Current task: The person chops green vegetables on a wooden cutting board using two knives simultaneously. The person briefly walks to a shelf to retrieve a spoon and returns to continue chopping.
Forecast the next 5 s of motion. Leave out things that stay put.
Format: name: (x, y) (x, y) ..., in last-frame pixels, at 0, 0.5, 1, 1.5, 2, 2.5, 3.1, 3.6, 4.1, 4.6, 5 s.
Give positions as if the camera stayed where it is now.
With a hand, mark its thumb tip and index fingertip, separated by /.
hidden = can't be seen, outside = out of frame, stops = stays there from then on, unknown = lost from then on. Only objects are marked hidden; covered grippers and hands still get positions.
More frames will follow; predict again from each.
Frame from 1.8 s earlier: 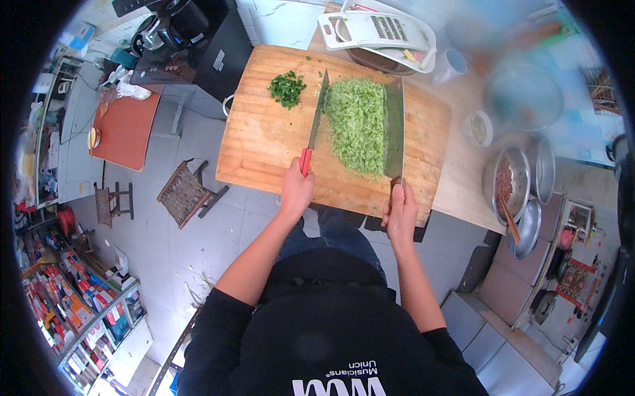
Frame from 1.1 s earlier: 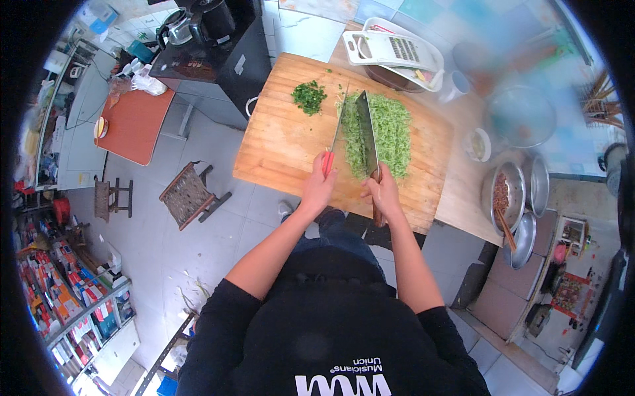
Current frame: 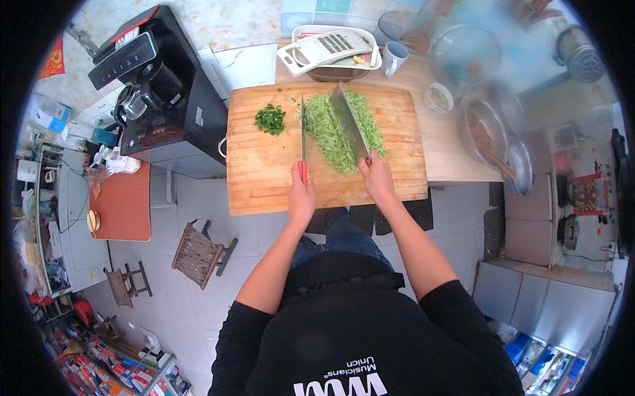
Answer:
red-handled cleaver: (303, 139) (302, 140) (304, 141) (303, 143) (295, 164) (290, 152) (294, 152) (296, 143) stops
wooden-handled cleaver: (354, 134) (362, 139) (368, 139) (398, 125) (347, 98) (353, 126) (362, 127) (326, 137) (329, 138) (342, 142) (360, 133)
left hand: (309, 178)/(295, 160) (309, 180)/(294, 162) (309, 182)/(295, 162) (309, 185)/(293, 167) (316, 204)/(296, 197) (310, 192)/(290, 184) (310, 194)/(291, 182) (305, 186)/(288, 170) (305, 191)/(293, 171) (306, 194)/(298, 176) (302, 193)/(299, 184)
right hand: (360, 160)/(366, 162) (368, 158)/(374, 161) (376, 163)/(381, 165) (411, 150)/(418, 151) (374, 106)/(377, 101) (385, 117)/(385, 112) (397, 134)/(401, 129) (335, 165)/(341, 166) (335, 166)/(342, 169) (348, 166)/(354, 170) (359, 161)/(364, 166)

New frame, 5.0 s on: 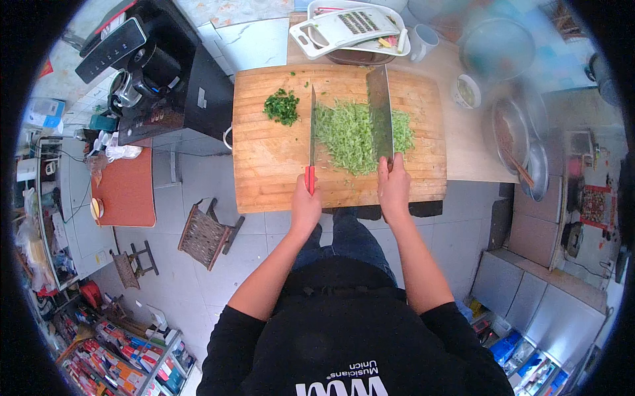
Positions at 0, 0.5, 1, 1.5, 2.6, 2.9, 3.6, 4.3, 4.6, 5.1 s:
red-handled cleaver: (313, 137) (311, 136) (309, 136) (309, 135) (310, 136) (311, 134) (309, 135) (312, 128) (361, 139) (309, 136)
wooden-handled cleaver: (382, 127) (391, 126) (402, 129) (409, 131) (390, 127) (392, 130) (407, 135) (428, 145) (435, 143) (367, 140)
left hand: (315, 189)/(312, 177) (314, 188)/(312, 179) (312, 189)/(309, 178) (311, 188)/(310, 179) (312, 187)/(310, 180) (312, 185)/(311, 178) (311, 183)/(309, 175) (318, 177)/(317, 175) (338, 185)/(332, 170) (316, 188)/(311, 179)
right hand: (379, 158)/(384, 163) (391, 157)/(394, 162) (403, 155)/(405, 160) (412, 156)/(414, 163) (388, 156)/(392, 160) (393, 155)/(396, 161) (412, 160)/(415, 165) (429, 174)/(429, 184) (433, 171)/(431, 181) (375, 166)/(382, 172)

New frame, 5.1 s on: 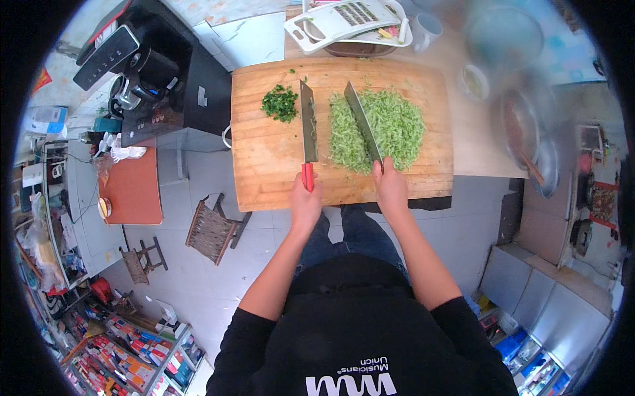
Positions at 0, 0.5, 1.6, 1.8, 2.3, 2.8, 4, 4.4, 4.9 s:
wooden-handled cleaver: (367, 136) (382, 121) (396, 131) (404, 133) (422, 135) (370, 131) (401, 132) (420, 133) (364, 144)
right hand: (376, 162)/(383, 169) (386, 154)/(391, 160) (405, 157)/(408, 162) (412, 159)/(415, 164) (427, 156)/(428, 162) (381, 160)/(386, 164) (411, 156)/(414, 162) (423, 158)/(425, 164) (379, 172)/(386, 176)

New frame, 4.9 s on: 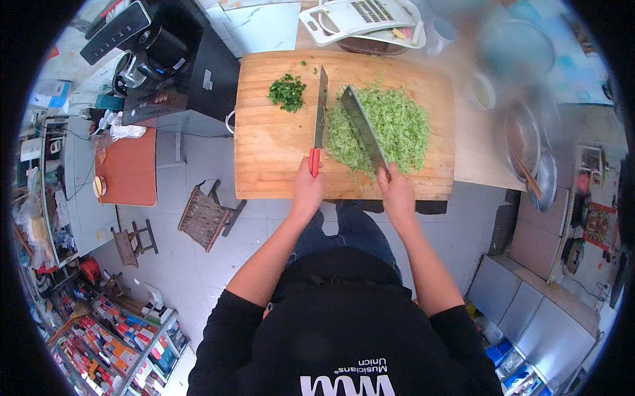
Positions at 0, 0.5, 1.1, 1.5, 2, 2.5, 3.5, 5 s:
wooden-handled cleaver: (369, 141) (385, 136) (404, 132) (378, 194) (396, 145) (381, 127) (398, 129) (412, 120)
pile of shredded light-green vegetable: (380, 128) (380, 128) (380, 128) (380, 128) (382, 120) (378, 122) (378, 122) (368, 121)
right hand: (382, 170)/(388, 175) (393, 161)/(398, 164) (412, 163)/(416, 169) (405, 204)/(410, 199) (420, 164)/(427, 160) (389, 155)/(394, 160) (403, 155)/(407, 161) (410, 150)/(412, 157)

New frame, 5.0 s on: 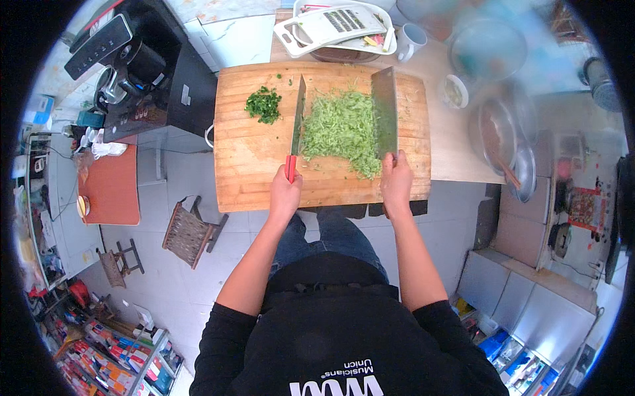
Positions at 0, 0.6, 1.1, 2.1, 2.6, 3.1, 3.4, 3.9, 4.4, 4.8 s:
wooden-handled cleaver: (386, 125) (363, 133) (376, 131) (389, 108) (388, 131) (403, 134) (410, 185) (389, 193) (379, 156) (380, 121)
right hand: (386, 154)/(389, 160) (371, 159)/(375, 164) (384, 155)/(386, 160) (400, 132)/(407, 134) (418, 142)/(425, 138) (402, 165)/(405, 171) (397, 198)/(394, 201) (413, 206)/(412, 201) (409, 158)/(407, 154) (406, 153)/(397, 145)

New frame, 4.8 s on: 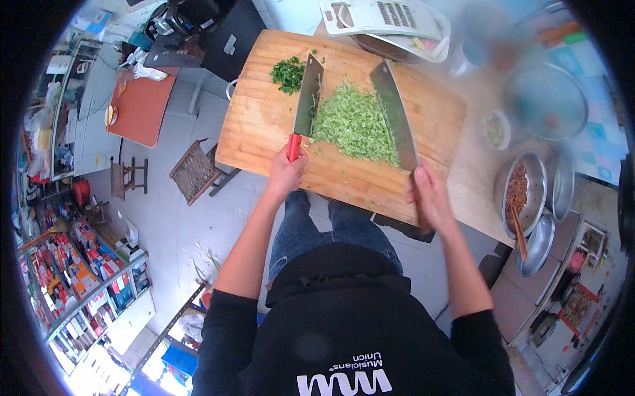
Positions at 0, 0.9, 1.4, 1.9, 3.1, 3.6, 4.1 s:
red-handled cleaver: (307, 105) (321, 107) stops
wooden-handled cleaver: (399, 127) (355, 130) (356, 129) (373, 130) (396, 138) (404, 143) (418, 153)
right hand: (412, 170)/(410, 159) (357, 152)/(348, 160) (357, 154)/(346, 158) (369, 155)/(365, 151) (392, 165)/(378, 164) (400, 171)/(387, 180) (412, 178)/(399, 174)

